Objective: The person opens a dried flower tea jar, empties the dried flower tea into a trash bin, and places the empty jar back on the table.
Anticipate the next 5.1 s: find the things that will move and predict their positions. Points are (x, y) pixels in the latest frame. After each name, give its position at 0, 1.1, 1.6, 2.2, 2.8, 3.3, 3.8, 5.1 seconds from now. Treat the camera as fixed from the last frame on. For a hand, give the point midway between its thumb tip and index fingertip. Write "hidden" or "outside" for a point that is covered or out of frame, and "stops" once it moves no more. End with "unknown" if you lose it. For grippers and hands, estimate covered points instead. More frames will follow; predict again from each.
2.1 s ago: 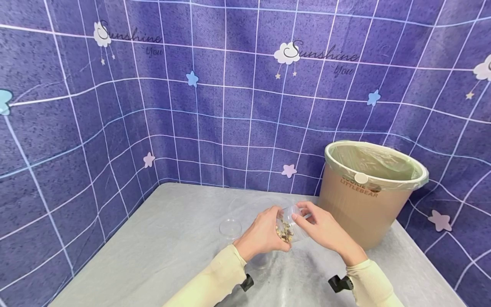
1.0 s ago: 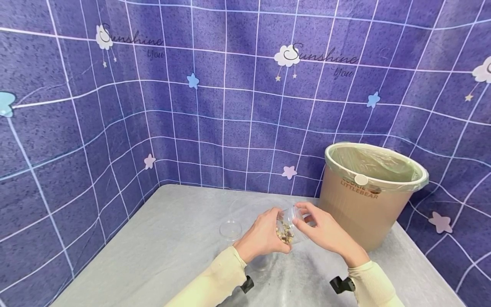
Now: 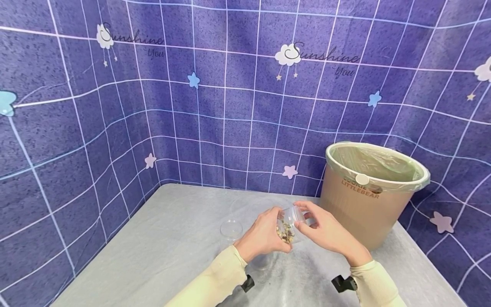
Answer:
right hand: (289, 214) (289, 216) (291, 218) (292, 220) (292, 222) (293, 223) (293, 224) (289, 217)

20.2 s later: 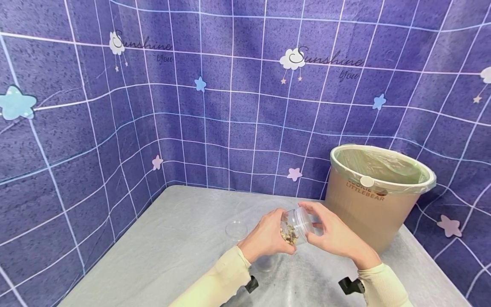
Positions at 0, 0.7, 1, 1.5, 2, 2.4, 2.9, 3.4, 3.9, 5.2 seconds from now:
clear plastic jar of dried flower tea: (294, 228) (294, 226) (295, 224) (294, 222) (292, 221) (290, 220) stops
clear plastic screw lid: (306, 223) (309, 220) (313, 219) (316, 219) (320, 221) (326, 226) (328, 240) (329, 255) (334, 266) (334, 269)
left hand: (286, 232) (285, 231) (284, 230) (284, 229) (284, 228) (283, 226) (282, 223) stops
right hand: (299, 219) (302, 218) (304, 215) (309, 216) (313, 218) (317, 223) (317, 237) (321, 252) (325, 264) (326, 271)

